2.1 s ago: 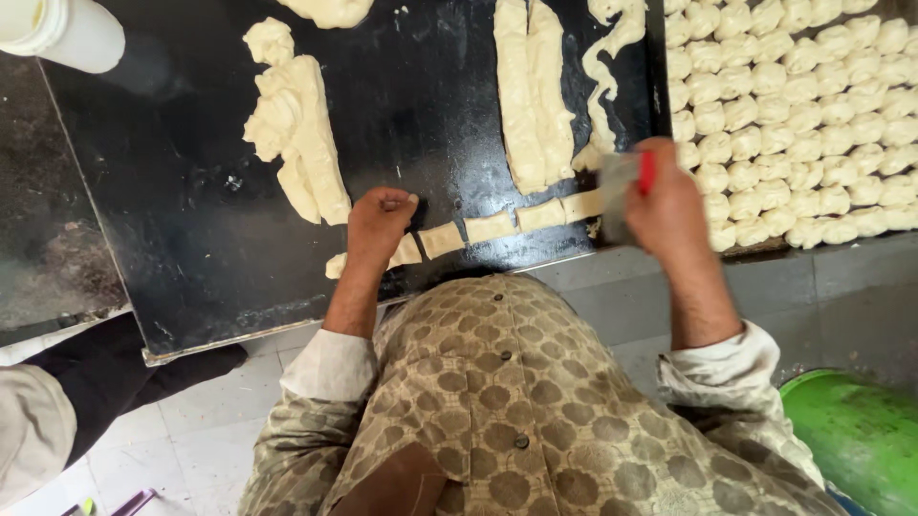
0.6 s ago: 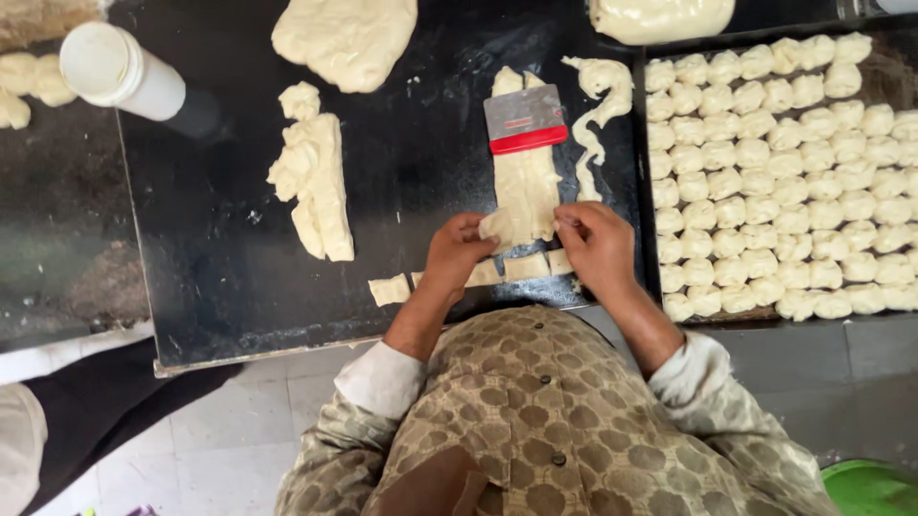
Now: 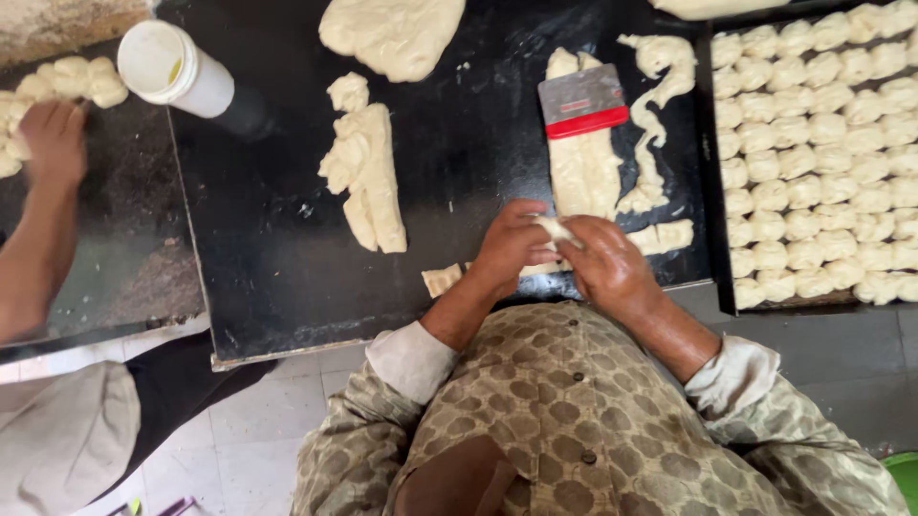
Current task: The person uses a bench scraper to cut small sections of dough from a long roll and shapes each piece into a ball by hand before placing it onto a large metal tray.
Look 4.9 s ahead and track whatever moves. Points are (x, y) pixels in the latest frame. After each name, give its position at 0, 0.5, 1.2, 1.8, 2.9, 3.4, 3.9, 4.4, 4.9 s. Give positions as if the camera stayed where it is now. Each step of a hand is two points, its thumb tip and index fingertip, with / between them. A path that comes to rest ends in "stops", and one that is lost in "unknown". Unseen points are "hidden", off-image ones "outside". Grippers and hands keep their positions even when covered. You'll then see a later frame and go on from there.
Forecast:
small dough piece: (552, 232) (545, 227) (543, 220) (564, 217) outside hidden hidden hidden hidden
small dough piece: (442, 280) (442, 280) (442, 280) (442, 280) (442, 280) (442, 280) (476, 265) (554, 210) (549, 205)
thin wavy dough strip: (645, 118) (645, 118) (638, 110) (638, 105) (638, 105) (638, 105) (638, 105) (661, 94) (620, 78)
left hand: (548, 231)/(545, 209) (557, 248)/(546, 203) (550, 240)/(550, 195) (567, 240)/(559, 205) (520, 211)/(526, 202) (494, 230)/(489, 221) (461, 274)/(452, 255) (547, 226)/(549, 193) (544, 224)/(547, 200)
right hand: (566, 253)/(559, 238) (557, 236)/(555, 225) (626, 195)/(624, 188) (569, 191)/(582, 198) (911, 99)/outside outside (743, 172)/(740, 173) (662, 172)/(661, 165) (555, 210)/(558, 187)

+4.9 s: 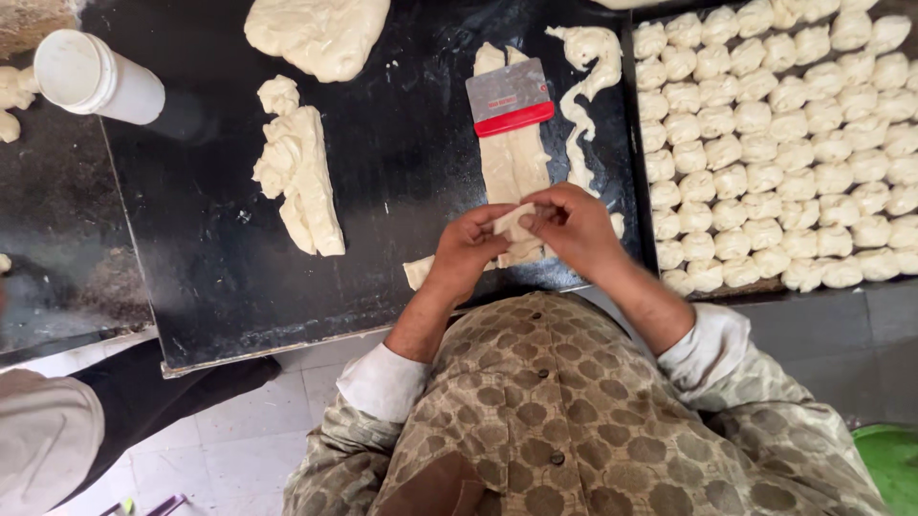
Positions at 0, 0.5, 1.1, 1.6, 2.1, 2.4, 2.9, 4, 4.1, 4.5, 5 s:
small dough piece: (514, 222) (515, 224) (510, 220) (507, 218) (525, 210) (554, 202) hidden hidden hidden hidden hidden
small dough piece: (419, 272) (419, 272) (419, 272) (419, 272) (419, 272) (419, 272) (419, 272) (509, 223) (502, 224) (511, 217) (515, 215)
left hand: (512, 236)/(514, 213) (513, 234)/(519, 212) (503, 227)/(492, 223) (513, 235)/(510, 186) (518, 220)/(524, 201) (505, 223)/(520, 210) (481, 213)/(483, 203) (513, 236)/(502, 211) (510, 234)/(497, 212) (505, 225)/(496, 205) (511, 227)/(512, 205)
right hand: (521, 224)/(523, 201) (516, 231)/(520, 212) (537, 269)/(535, 267) (527, 199)/(534, 200) (532, 231)/(522, 219) (564, 210)/(571, 182) unknown

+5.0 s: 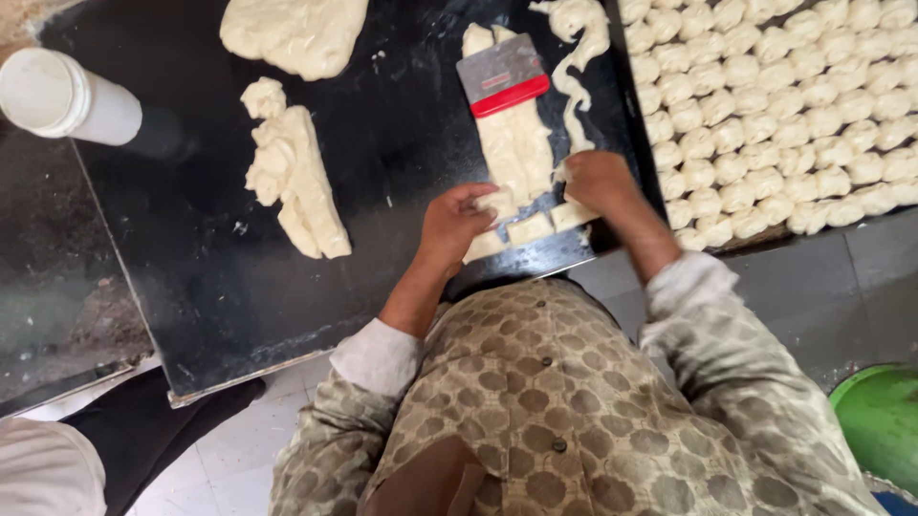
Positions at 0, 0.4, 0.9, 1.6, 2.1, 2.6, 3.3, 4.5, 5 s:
small dough piece: (496, 204) (513, 199) (520, 210) (530, 192) (616, 164) outside hidden hidden hidden
small dough piece: (483, 245) (483, 245) (483, 245) (483, 245) (483, 245) (483, 245) (514, 181) (501, 188) (497, 189)
thin wavy dough strip: (569, 86) (567, 84) (567, 84) (567, 84) (567, 84) (567, 84) (584, 67) stops
left hand: (497, 216)/(497, 194) (513, 208)/(516, 187) (508, 212)/(522, 191) (520, 199)/(529, 177) (503, 205)/(514, 189) (443, 222)/(427, 217) (501, 204)/(492, 186) (490, 196)/(486, 181) (501, 200)/(493, 180)
right hand: (573, 188)/(565, 170) (530, 206)/(530, 180) (524, 227)/(519, 209) (530, 221)/(531, 199) (591, 186)/(600, 158) outside (577, 171)/(579, 164) (603, 138)/(603, 134) (589, 162)/(586, 163)

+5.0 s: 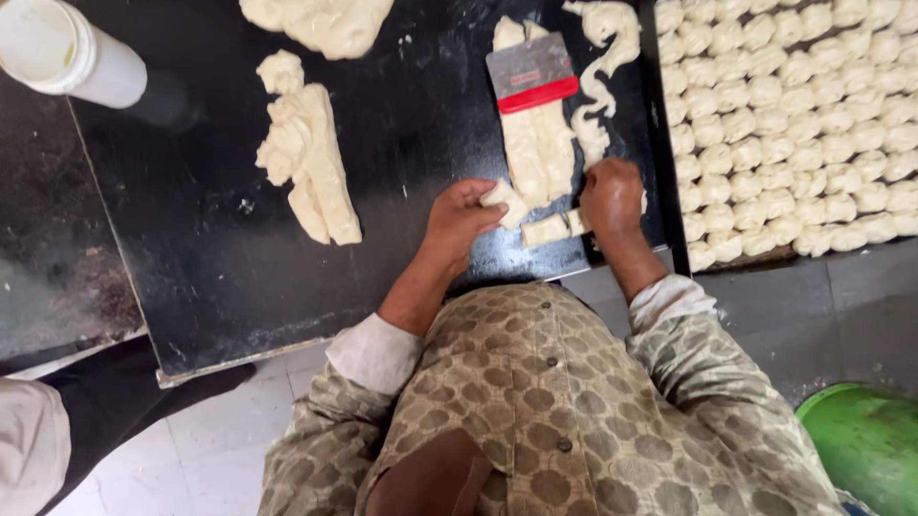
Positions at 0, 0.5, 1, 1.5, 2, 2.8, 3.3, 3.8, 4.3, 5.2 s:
small dough piece: (503, 202) (488, 208) (523, 215) (516, 207) (488, 174) (532, 173) (742, 93) outside hidden hidden
small dough piece: (544, 231) (544, 231) (544, 231) (544, 231) (544, 231) (544, 231) (544, 231) (544, 231) (538, 229) (461, 206)
left hand: (503, 208)/(496, 188) (505, 210)/(500, 191) (519, 215)/(524, 198) (534, 207)/(533, 188) (493, 157)/(499, 167) (516, 171)/(525, 157) (502, 166)/(505, 152) (476, 173)/(480, 163) (517, 244)/(502, 227) (462, 224)/(435, 222)
right hand: (591, 176)/(589, 178) (553, 227)/(541, 197) (533, 231)/(535, 208) (545, 203)/(531, 199) (568, 208)/(560, 220) (529, 198)/(526, 175) (699, 120)/(742, 78) outside (714, 139)/(771, 96) unknown

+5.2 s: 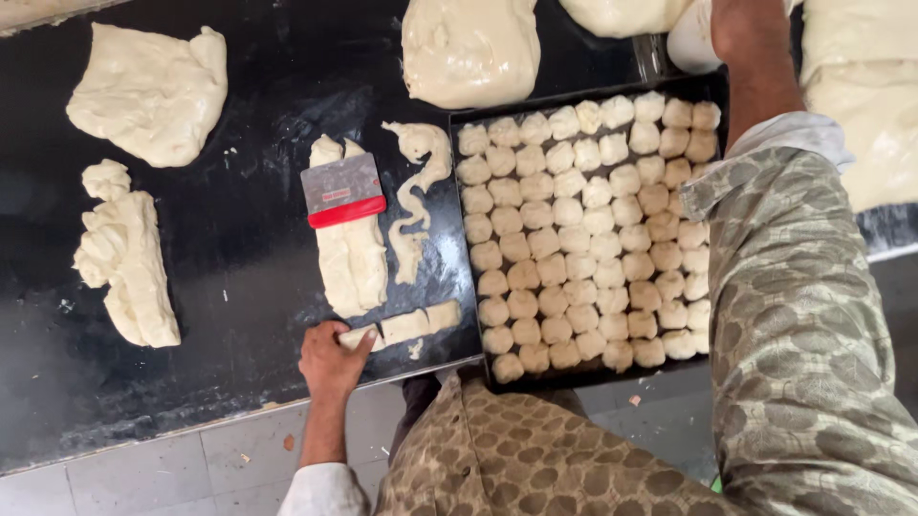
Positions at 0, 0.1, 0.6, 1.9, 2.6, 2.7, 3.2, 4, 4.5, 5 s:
small dough piece: (359, 338) (355, 344) (348, 338) (348, 323) (345, 340) (342, 333) (349, 335) (363, 312) stops
left hand: (372, 332)/(344, 330) (366, 340)/(339, 339) (361, 330)/(332, 331) (364, 315)/(338, 316) (357, 327)/(329, 330) (357, 328)/(330, 331) (361, 325)/(333, 329) (372, 305)/(347, 311) stops

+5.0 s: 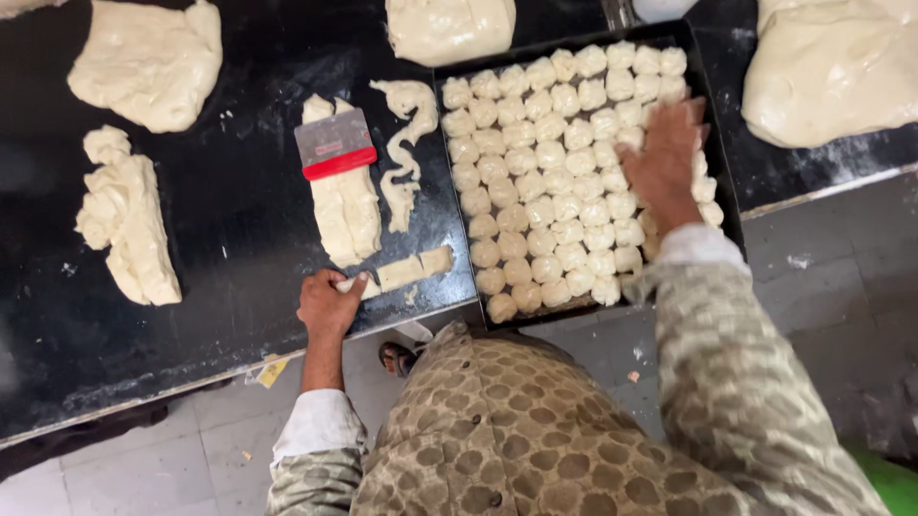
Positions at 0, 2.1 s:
small dough piece: (359, 285) (335, 306)
large metal tray of dough balls: (582, 176) (540, 184)
left hand: (362, 279)/(339, 283) (431, 234)/(431, 232)

